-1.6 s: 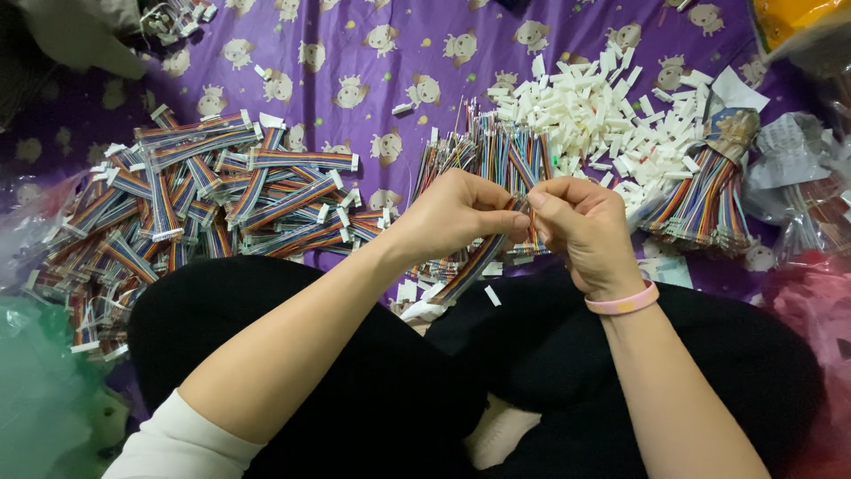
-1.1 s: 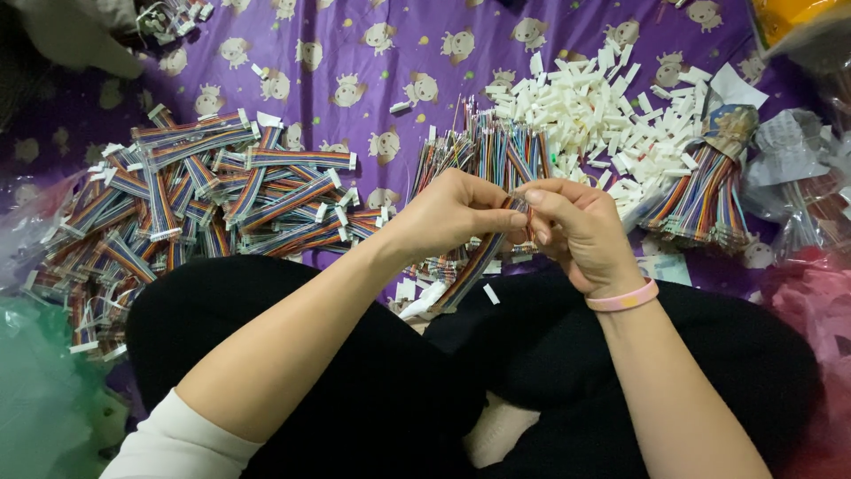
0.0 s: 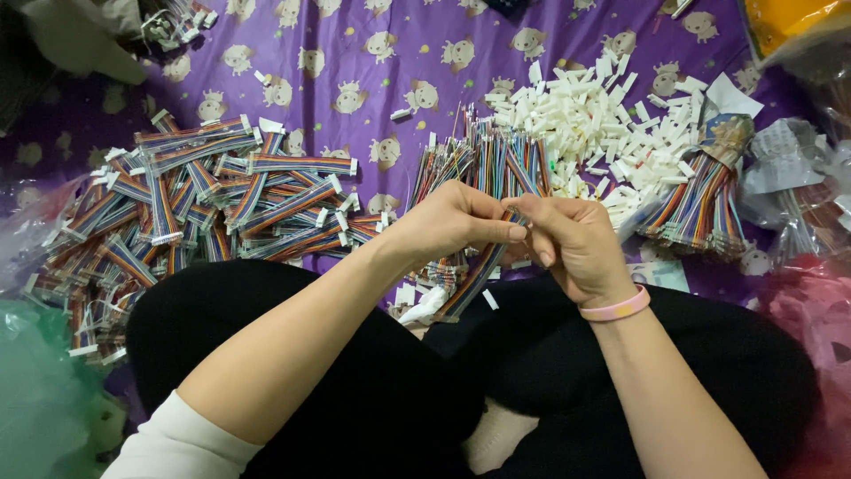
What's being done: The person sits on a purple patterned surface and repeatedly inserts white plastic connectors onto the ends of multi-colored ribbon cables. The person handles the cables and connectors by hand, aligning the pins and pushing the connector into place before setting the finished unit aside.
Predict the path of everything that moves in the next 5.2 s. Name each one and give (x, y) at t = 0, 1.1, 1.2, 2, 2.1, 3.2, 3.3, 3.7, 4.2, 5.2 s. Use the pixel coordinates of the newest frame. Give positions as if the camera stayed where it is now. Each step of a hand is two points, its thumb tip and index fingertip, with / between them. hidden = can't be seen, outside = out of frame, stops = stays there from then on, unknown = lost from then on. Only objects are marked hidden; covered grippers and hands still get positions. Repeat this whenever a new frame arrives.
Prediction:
rainbow ribbon cable: (479, 270) (466, 249) (465, 249) (469, 247) (467, 244) (431, 256) (431, 256) (428, 256) (422, 254) (421, 251)
white plastic connector: hidden hidden hidden (535, 211) (535, 208) (512, 222) (511, 223) (509, 228) (502, 236) (497, 236)
left hand: (518, 235)/(511, 241) (520, 208)/(520, 208) (519, 208)/(520, 207) (523, 219)/(528, 216) (524, 211)/(528, 210) (501, 249)/(501, 249) (498, 247)/(497, 249) (496, 251)/(492, 252) (489, 251)/(485, 250) (482, 245)/(481, 244)
right hand: (527, 201)/(512, 205) (541, 191)/(523, 213) (540, 189)/(523, 213) (518, 214)/(514, 194) (525, 209)/(515, 186) (519, 232)/(505, 217) (523, 233)/(506, 217) (519, 236)/(503, 219) (511, 240)/(500, 225) (498, 236)/(495, 227)

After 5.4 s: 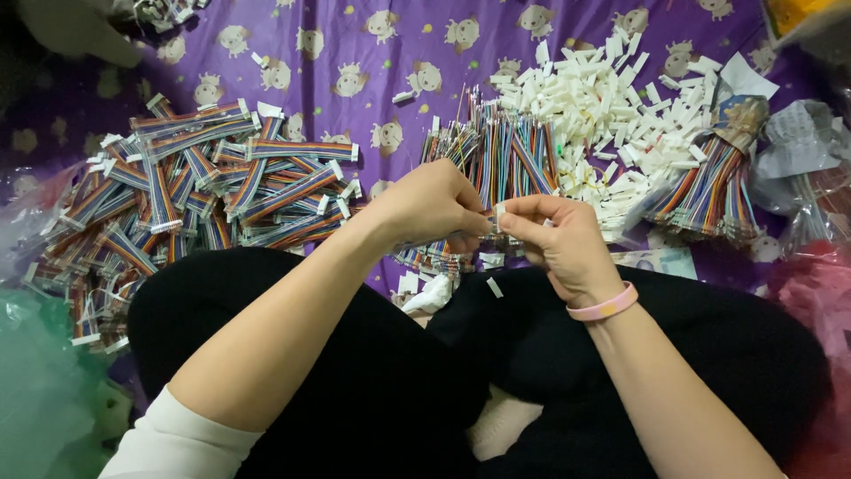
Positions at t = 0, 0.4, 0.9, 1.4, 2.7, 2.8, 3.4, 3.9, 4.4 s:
rainbow ribbon cable: (432, 241) (486, 213) (491, 210) (486, 202) (210, 142) stops
rainbow ribbon cable: hidden hidden hidden hidden (538, 149) (529, 142) (493, 143) (481, 136) (473, 161)
white plastic connector: (500, 216) (503, 212) (504, 208) (506, 200) (271, 145) stops
left hand: (485, 225)/(486, 232) (483, 219)/(487, 235) (494, 220)/(490, 236) (490, 211)/(481, 222) (518, 201)/(506, 209) (548, 182)/(542, 205) (523, 161)/(524, 175) (514, 154)/(515, 167) (466, 99)/(480, 108)
right hand: (496, 218)/(499, 208) (501, 214)/(504, 204) (500, 214)/(505, 204) (502, 204)/(504, 198) (559, 171)/(554, 191) (544, 189)/(524, 196) (505, 221)/(514, 230) (501, 215)/(508, 224) (489, 233)/(498, 244)

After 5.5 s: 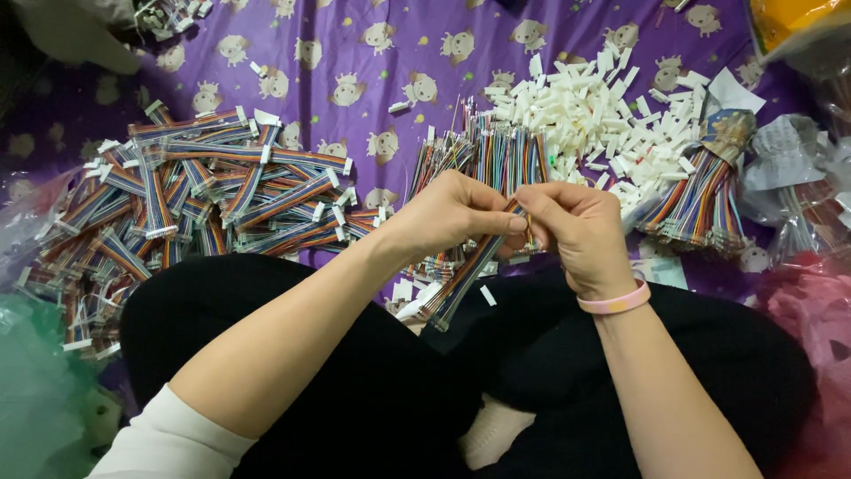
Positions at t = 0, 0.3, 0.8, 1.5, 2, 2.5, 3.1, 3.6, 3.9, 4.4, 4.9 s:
rainbow ribbon cable: (475, 266) (474, 267) (476, 264) (478, 259) (473, 254) (473, 256) (476, 259) (468, 257) (466, 253) (450, 248) (443, 252)
white plastic connector: hidden hidden hidden hidden hidden hidden hidden hidden hidden (525, 208) (518, 234)
left hand: (514, 225)/(512, 228) (520, 227)/(522, 227) (518, 226)/(516, 229) (525, 222)/(523, 224) (520, 221)/(512, 226) (522, 220)/(514, 224) (514, 219)/(511, 222) (518, 225)/(514, 228) (524, 213)/(523, 218) (508, 228)/(511, 225) (505, 242)/(508, 239)
right hand: (523, 190)/(516, 191) (527, 188)/(507, 190) (533, 188)/(514, 211) (537, 183)/(544, 242) (536, 182)/(503, 207) (537, 187)/(500, 203) (544, 192)/(540, 248) (538, 182)/(501, 198) (535, 176)/(534, 223) (523, 220)/(514, 181) (514, 213)/(503, 198)

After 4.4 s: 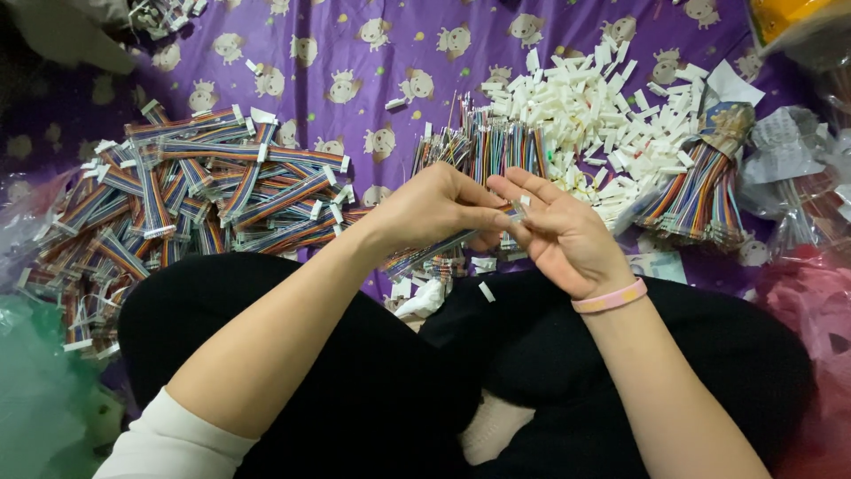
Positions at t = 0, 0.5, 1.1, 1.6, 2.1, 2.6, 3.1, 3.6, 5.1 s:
rainbow ribbon cable: (449, 243) (443, 248) (438, 241) (421, 250) (417, 255) (413, 260) (416, 263) (415, 251) (239, 191)
white plastic connector: (524, 204) (517, 229) (512, 221) (509, 228) (504, 230) (498, 230) (494, 223) (492, 221) hidden
left hand: (507, 223)/(510, 220) (504, 237)/(507, 234) (499, 233)/(504, 229) (488, 244)/(486, 244) (486, 247)/(484, 247) (482, 249)/(478, 249) (482, 245)/(480, 244) (484, 234)/(484, 239) (360, 154)/(347, 136)
right hand: (522, 215)/(513, 176) (513, 209)/(502, 194) (507, 231)/(495, 213) (517, 232)/(499, 216) (518, 233)/(501, 217) (505, 235)/(496, 216) (497, 228)/(493, 217) (488, 230)/(492, 216) (502, 220)/(520, 236)

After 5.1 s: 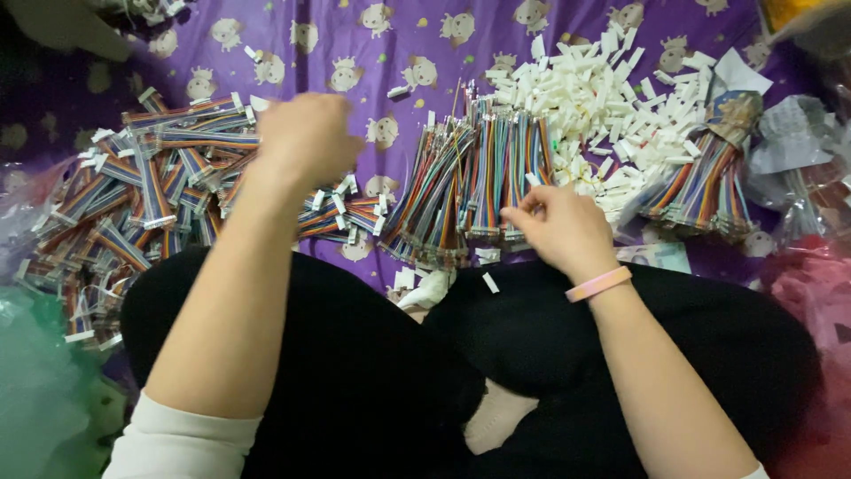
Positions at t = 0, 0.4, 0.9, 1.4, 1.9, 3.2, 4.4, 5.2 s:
rainbow ribbon cable: hidden (498, 174) (519, 120) (473, 129) (504, 133) (475, 252) (464, 234) (461, 233)
left hand: (357, 141)/(343, 123) (460, 180)/(449, 202) (516, 184)/(521, 208) (500, 177)/(481, 192) (524, 193)/(526, 216) (509, 215)/(507, 214) (523, 194)/(522, 195) (524, 198)/(520, 199)
right hand: (502, 209)/(520, 225) (497, 200)/(507, 216) (499, 204)/(507, 214) (523, 172)/(481, 205) (494, 212)/(494, 222) (524, 164)/(508, 180) (541, 152)/(522, 179) (549, 151)/(502, 165)

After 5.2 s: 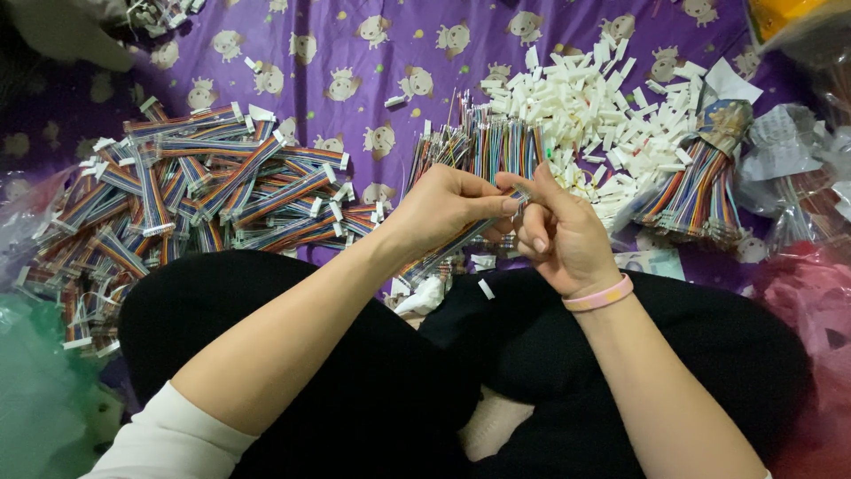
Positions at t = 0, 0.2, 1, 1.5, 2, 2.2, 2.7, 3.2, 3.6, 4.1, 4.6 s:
rainbow ribbon cable: (459, 242) (451, 223) (434, 239) (421, 246) (418, 245) (419, 246) (417, 252) (415, 250) (421, 239) (477, 219) (479, 204)
white plastic connector: hidden (531, 215) (510, 216) (506, 227) (502, 231) (499, 230) (493, 226) (489, 222) (495, 218) (493, 216) (496, 203)
left hand: (520, 209)/(516, 210) (509, 187)/(509, 196) (500, 222)/(500, 223) (489, 241)/(484, 242) (485, 249)/(476, 247) (483, 243)/(477, 245) (476, 245)/(472, 245) (479, 238)/(478, 241) (473, 226)/(476, 238) (481, 219)/(477, 236) (475, 214)/(466, 225)
right hand: (544, 162)/(498, 176) (543, 204)/(525, 162) (504, 226)/(494, 204) (514, 231)/(502, 212) (508, 235)/(498, 218) (505, 236)/(497, 217) (497, 230)/(494, 215) (490, 229)/(490, 214) (494, 223)/(494, 211) (490, 224)/(491, 211) (496, 210)/(495, 200)

